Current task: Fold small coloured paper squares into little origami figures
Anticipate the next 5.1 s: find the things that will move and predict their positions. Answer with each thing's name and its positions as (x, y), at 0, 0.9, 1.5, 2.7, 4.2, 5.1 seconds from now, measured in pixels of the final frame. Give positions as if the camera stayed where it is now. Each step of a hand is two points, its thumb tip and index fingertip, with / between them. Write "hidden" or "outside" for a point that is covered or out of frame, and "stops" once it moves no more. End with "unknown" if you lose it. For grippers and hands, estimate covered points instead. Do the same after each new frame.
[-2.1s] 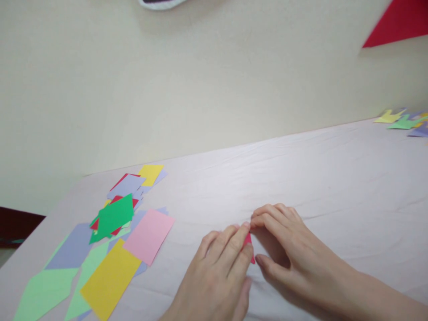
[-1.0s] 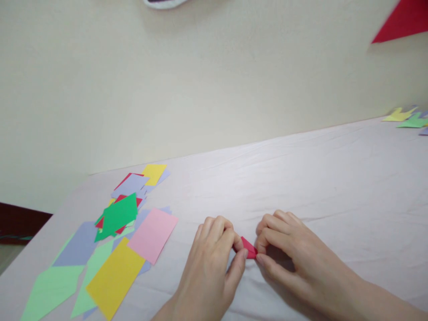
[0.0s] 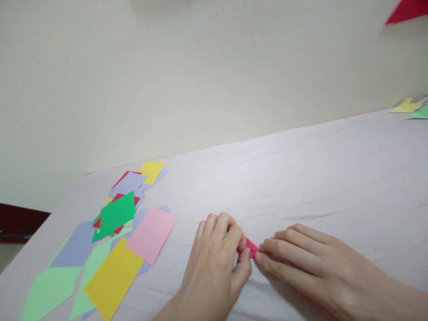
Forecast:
red origami paper: (249, 249) (249, 248) (249, 247) (248, 249) (246, 252) (261, 229)
left hand: (238, 247)/(244, 256) (237, 248)/(243, 252) (237, 248)/(245, 252) (235, 257)/(245, 253) (225, 258)/(244, 249) (251, 224)/(254, 232)

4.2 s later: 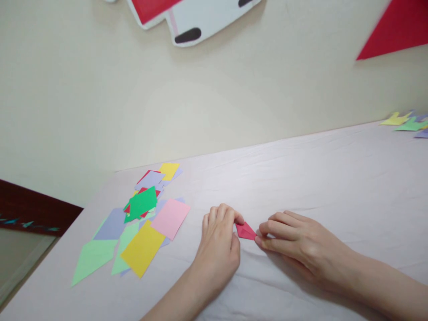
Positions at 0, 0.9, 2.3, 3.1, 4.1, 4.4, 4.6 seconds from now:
red origami paper: (245, 232) (256, 213) (256, 208) (253, 210) (255, 214) stops
left hand: (228, 237)/(243, 230) (249, 209)/(251, 215) (256, 202)/(255, 205) (241, 214)/(260, 208) (248, 213)/(256, 215) (249, 211)/(253, 213) (252, 208)/(251, 214)
right hand: (270, 243)/(258, 250) (258, 210)/(260, 219) (257, 197)/(262, 203) (261, 207)/(256, 209) (261, 208)/(259, 216) (266, 205)/(260, 211) (263, 201)/(260, 208)

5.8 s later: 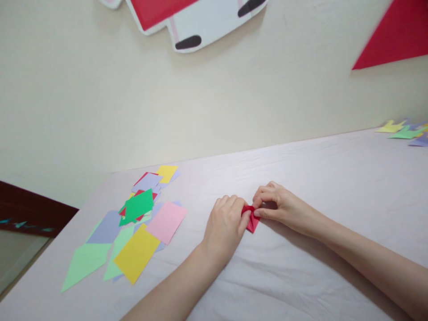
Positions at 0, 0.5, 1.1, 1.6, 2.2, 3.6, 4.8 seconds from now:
red origami paper: (251, 218) (250, 218) (248, 218) (248, 219) (249, 196) (258, 203) (253, 206)
left hand: (245, 212)/(245, 216) (245, 215)/(246, 216) (241, 205)/(246, 213) (246, 205)/(247, 211) (254, 202)/(247, 190) (259, 199)/(263, 208) (257, 200)/(256, 211)
right hand: (252, 212)/(258, 217) (251, 211)/(256, 217) (249, 209)/(252, 213) (247, 209)/(253, 213) (256, 193)/(261, 200) (258, 200)/(253, 199) (256, 200)/(258, 203)

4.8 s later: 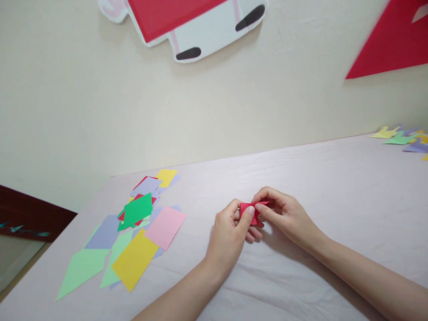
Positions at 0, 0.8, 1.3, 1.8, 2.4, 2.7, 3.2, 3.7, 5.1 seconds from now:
red origami paper: (251, 212) (249, 211) (249, 214) (250, 212) (236, 204) (245, 215) (241, 218) (246, 221) (245, 218)
left hand: (255, 206)/(254, 217) (251, 202)/(253, 213) (253, 203)/(255, 213) (261, 209)/(261, 214) (230, 208)/(238, 200) (244, 223)/(249, 216) (233, 228)/(243, 229) (243, 220)/(244, 224) (241, 212)/(244, 216)
right hand: (254, 206)/(256, 208) (256, 195)/(266, 212) (252, 199)/(259, 210) (252, 199)/(262, 209) (261, 191)/(258, 188) (253, 213)/(252, 218) (248, 221)/(246, 225) (250, 214)/(251, 222) (248, 211)/(249, 217)

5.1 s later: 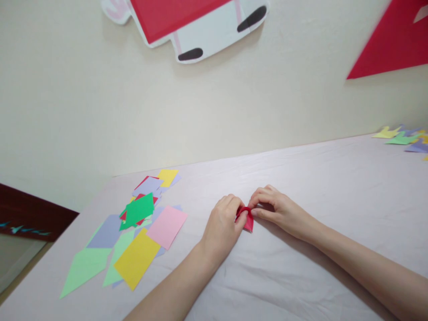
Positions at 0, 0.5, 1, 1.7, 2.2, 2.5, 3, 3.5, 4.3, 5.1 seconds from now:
red origami paper: (246, 218) (245, 217) (244, 218) (245, 218) (244, 200) (244, 197) (247, 205) (249, 204) (245, 205) (245, 209)
left hand: (242, 212)/(245, 215) (241, 206)/(244, 213) (244, 210)/(246, 214) (242, 211)/(247, 212) (237, 194)/(234, 186) (253, 203)/(255, 197) (256, 211)/(259, 206) (256, 207)/(256, 210) (249, 199)/(245, 211) (246, 204)/(247, 212)
right hand: (250, 210)/(250, 216) (248, 212)/(247, 214) (246, 211)/(248, 214) (247, 212)/(248, 213) (248, 199)/(253, 202) (249, 198)/(253, 201) (249, 205)/(244, 206) (248, 201)/(244, 206) (252, 194)/(249, 196) (249, 196)/(254, 209)

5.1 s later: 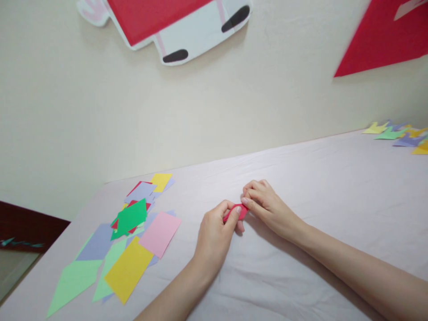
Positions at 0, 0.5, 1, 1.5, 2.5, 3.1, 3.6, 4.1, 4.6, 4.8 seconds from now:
red origami paper: (239, 212) (240, 214) (240, 214) (240, 215) (241, 214) (240, 215) (240, 216) (242, 212) (234, 201) (238, 200)
left hand: (240, 207)/(241, 215) (249, 243)/(244, 219) (250, 243)/(245, 219) (243, 249)/(235, 224) (244, 218)/(243, 212) (240, 215)/(241, 217) (242, 214)/(244, 220) (240, 211)/(243, 213) (230, 202)/(232, 209) (231, 201)/(234, 206)
right hand: (242, 198)/(248, 211) (242, 206)/(244, 202) (258, 198)/(248, 184) (249, 202)/(238, 190) (252, 201)/(242, 196) (250, 211)/(251, 217) (245, 210)/(248, 216) (248, 204)/(253, 212) (257, 189)/(258, 197) (239, 206)/(242, 213)

